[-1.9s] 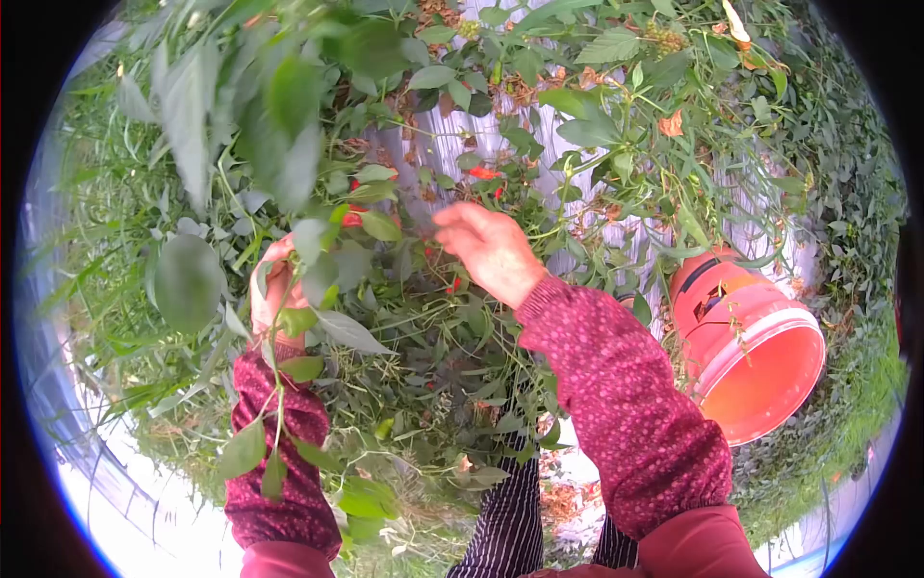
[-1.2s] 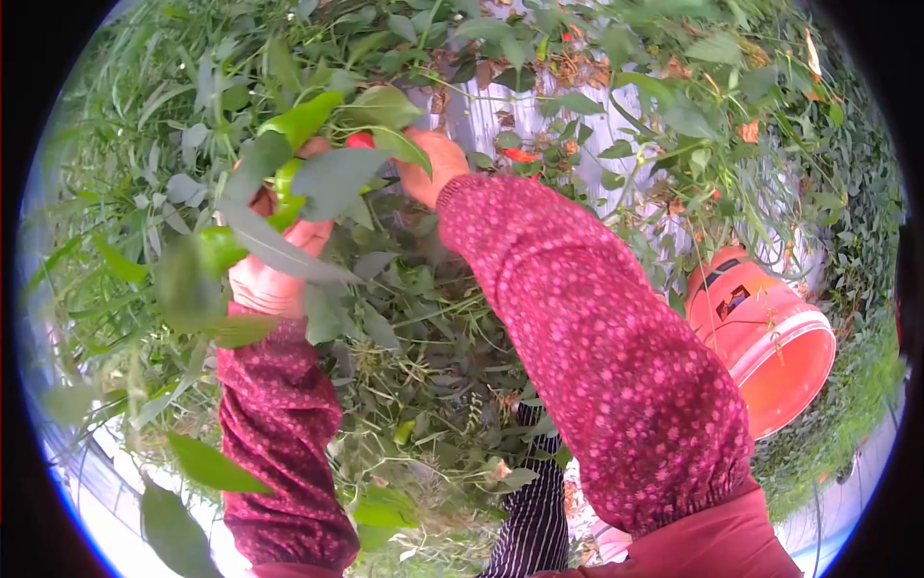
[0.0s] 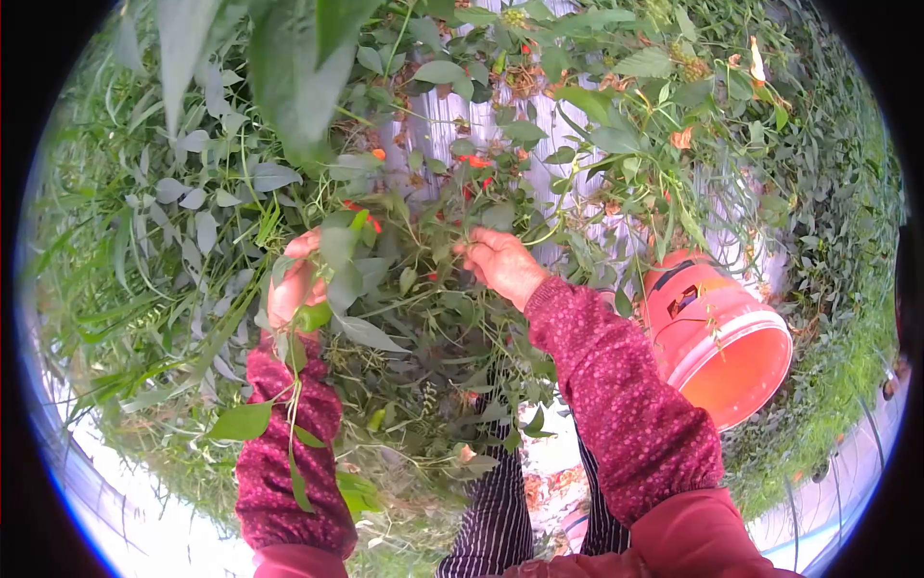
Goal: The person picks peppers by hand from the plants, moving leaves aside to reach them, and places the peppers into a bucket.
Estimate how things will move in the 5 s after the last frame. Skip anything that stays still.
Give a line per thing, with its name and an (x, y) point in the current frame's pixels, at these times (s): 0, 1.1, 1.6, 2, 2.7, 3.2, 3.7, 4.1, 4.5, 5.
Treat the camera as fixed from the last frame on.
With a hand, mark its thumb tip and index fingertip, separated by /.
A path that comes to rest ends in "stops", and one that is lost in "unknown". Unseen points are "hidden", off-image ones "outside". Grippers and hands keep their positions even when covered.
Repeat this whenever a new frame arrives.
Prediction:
leafy pepper branch: (329, 282) (330, 289) (369, 290) (390, 290) (394, 294) (416, 301) (435, 295) (451, 306) (455, 315) (541, 356)
first handful of red peppers: hidden hidden (477, 284) (496, 286) (502, 269) hidden hidden hidden hidden hidden
green peppers: (312, 316) (326, 322) (368, 318) (384, 318) (388, 311) (409, 306) (434, 306) (428, 306) (448, 329) (537, 363)
left hand: (297, 242)/(320, 236) (325, 242)/(348, 230) (355, 248)/(361, 238) (369, 250)/(373, 243) (369, 249)/(376, 244) (377, 245)/(386, 245) (389, 242)/(409, 250) (391, 271)/(404, 264) (410, 337)/(414, 322) (509, 356)/(515, 350)
right hand: (468, 248)/(459, 250) (358, 228)/(362, 218) (472, 253)/(451, 243) (488, 252)/(469, 243) (499, 253)/(483, 253) (518, 270)/(504, 268) (461, 275)/(450, 230) (433, 283)/(427, 261) (443, 313)/(435, 309) (539, 349)/(532, 343)

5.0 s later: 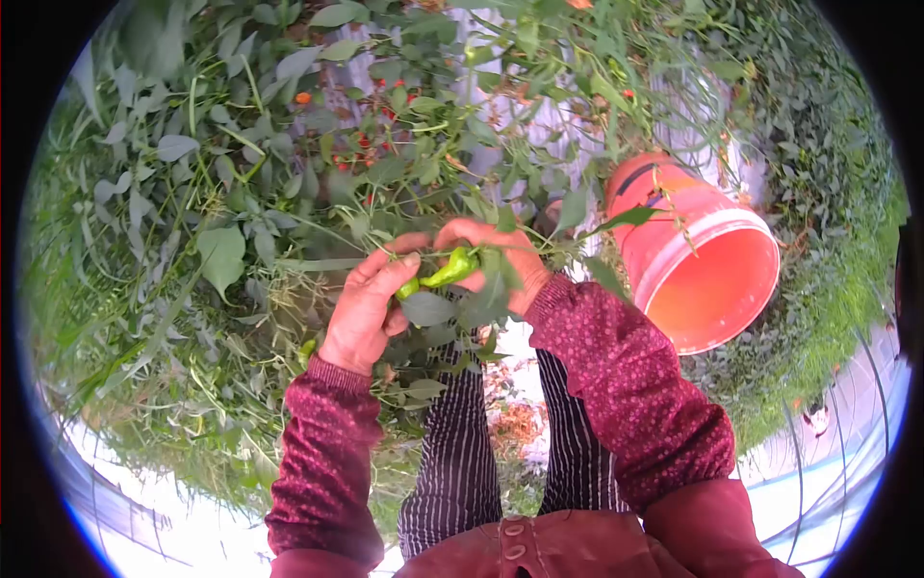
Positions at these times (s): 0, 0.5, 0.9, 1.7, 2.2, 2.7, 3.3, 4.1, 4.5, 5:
leafy pepper branch: (455, 260) (518, 260) (544, 260) (530, 325) (533, 302) (525, 347) hidden hidden hidden hidden
first handful of red peppers: hidden hidden (713, 317) (707, 247) (707, 247) (707, 247) (707, 247) hidden hidden hidden
green peppers: (449, 269) (543, 276) (588, 282) (585, 369) (555, 342) (581, 337) (609, 331) (642, 322) (644, 304) (671, 320)
left hand: (413, 263)/(422, 256) (504, 262)/(510, 263) (557, 275)/(556, 269) (585, 343)/(587, 349) (574, 323)/(568, 295) (552, 389)/(536, 385) (613, 335)/(616, 320) (638, 311)/(644, 295) (627, 295)/(622, 287) (647, 299)/(667, 260)
right hand: (450, 253)/(446, 248) (554, 291)/(556, 274) (710, 312)/(716, 296) (611, 316)/(611, 303) (573, 335)/(564, 296) (579, 349)/(582, 340) (604, 349)/(597, 313) (634, 323)/(640, 297) (662, 298)/(649, 276) (693, 315)/(681, 296)

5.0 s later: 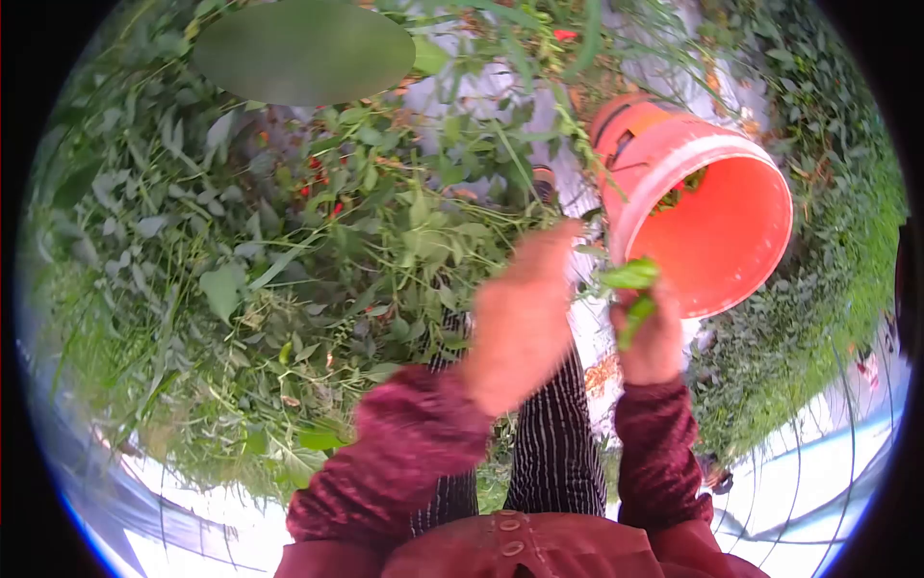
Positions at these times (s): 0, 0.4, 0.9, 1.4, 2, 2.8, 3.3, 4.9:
thin-stemmed pepper branch: hidden (473, 222) (375, 257) (340, 278) (365, 236) (356, 239) (353, 232) (328, 249)
second handful of red peppers: hidden (317, 219) (317, 219) (317, 219) (317, 219) (317, 219) (317, 219) (290, 235)
left hand: (558, 275)/(577, 223) (442, 208)/(436, 177) (312, 221)/(301, 198) (263, 298)/(257, 264) (399, 284)/(395, 282) (330, 249)/(320, 260) (393, 287)/(394, 283) (308, 235)/(306, 235)
right hand: (661, 281)/(644, 258) (681, 290)/(660, 268) (386, 317)/(374, 308) (361, 325)/(355, 320) (372, 282)/(366, 272) (366, 276)/(359, 269) (364, 275)/(357, 267) (349, 286)/(341, 280)

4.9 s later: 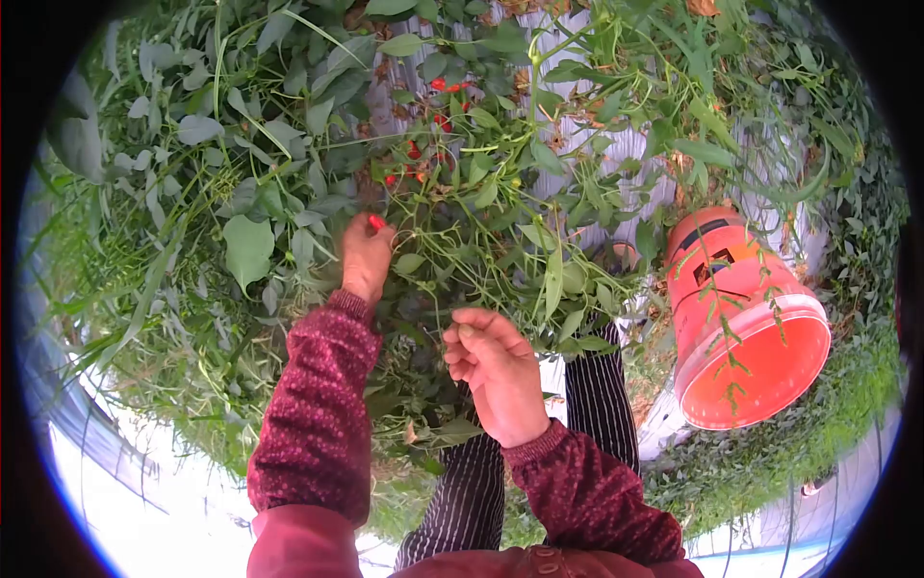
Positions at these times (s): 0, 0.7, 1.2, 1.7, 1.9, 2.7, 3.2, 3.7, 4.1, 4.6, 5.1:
thin-stemmed pepper branch: (445, 267) (439, 266) (447, 268) (451, 276) (455, 278) (449, 282) (452, 280) (467, 278) (476, 268) (456, 268) (451, 294)
second handful of red peppers: (377, 221) (386, 209) (391, 203) (394, 206) (399, 208) (410, 183) (440, 171) (454, 191) (444, 242) (476, 331) (528, 370)
left hand: (390, 227)/(386, 225) (396, 252)/(396, 237) (379, 155)/(384, 144) (402, 142)/(391, 149) (422, 138)/(416, 137) (441, 167)/(426, 142) (441, 183)/(430, 158) (452, 208)/(444, 192) (438, 265)/(441, 254) (479, 353)/(488, 335) (458, 365)/(481, 329)
right hand: (471, 329)/(459, 315) (463, 334)/(451, 321) (465, 335)/(454, 321) (467, 338)/(455, 325) (467, 340)/(454, 327) (462, 347)/(448, 333) (459, 347)/(444, 335) (465, 337)/(451, 325) (487, 320)/(476, 305) (502, 310)/(484, 289) (484, 341)/(471, 296)

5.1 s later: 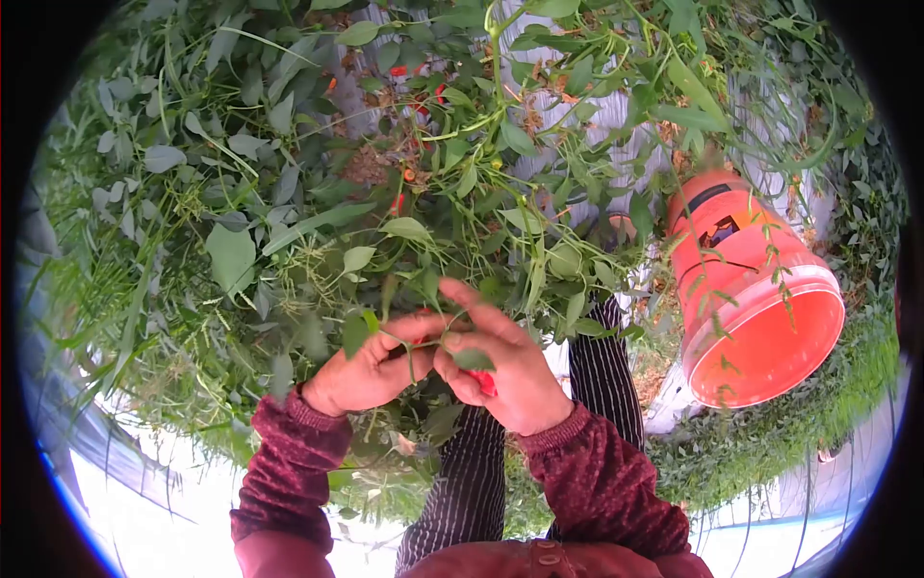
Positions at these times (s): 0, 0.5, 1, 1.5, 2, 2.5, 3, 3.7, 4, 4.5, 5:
thin-stemmed pepper branch: (422, 289) (407, 287) (430, 252) (422, 238) (471, 242) (470, 227) (460, 226) (471, 237) (472, 234) (470, 235) (471, 242)
second handful of red peppers: (484, 381) (459, 394) (479, 371) (481, 380) (451, 329) (522, 319) (498, 346) (492, 341) (498, 335) (497, 336) (492, 340)
left hand: (437, 363)/(458, 323) (423, 347)/(433, 345) (464, 287)/(469, 304) (429, 299)/(415, 263) (464, 346)/(448, 283) (444, 297)/(429, 240) (506, 295)/(484, 247) (412, 116)/(404, 113) (398, 114)/(399, 109) (382, 127)/(384, 125) (355, 113)/(360, 110)
right hand: (457, 338)/(445, 289) (429, 348)/(426, 299) (470, 328)/(491, 258) (471, 335)/(460, 294) (463, 338)/(458, 293) (489, 310)/(498, 281) (515, 289)/(499, 271) (498, 300)/(488, 283) (506, 296)/(493, 281) (504, 298)/(494, 282) (499, 300)/(488, 284)

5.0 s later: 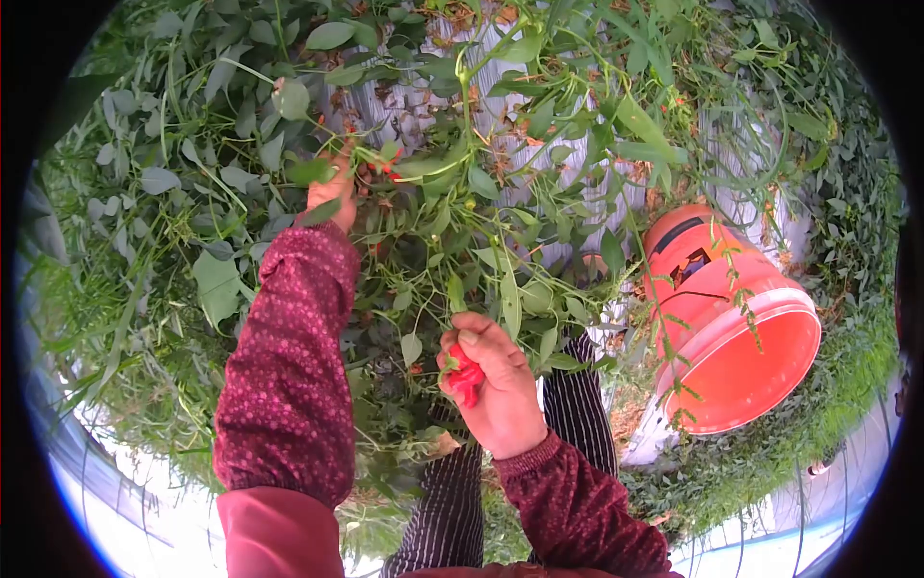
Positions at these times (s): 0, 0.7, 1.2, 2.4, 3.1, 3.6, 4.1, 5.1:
thin-stemmed pepper branch: (445, 282) (448, 280) (451, 278) (434, 279) (421, 270) (424, 285) stops
second handful of red peppers: (463, 374) (466, 371) (468, 369) (474, 358) (439, 368) (442, 363) (445, 369) (465, 359)
left hand: (340, 152)/(345, 149) (335, 140)/(337, 135) (339, 154)/(333, 150) (367, 236)/(368, 236) (405, 333)/(417, 313) (409, 361)/(411, 324) (419, 389)/(410, 385) (320, 320)/(319, 307)

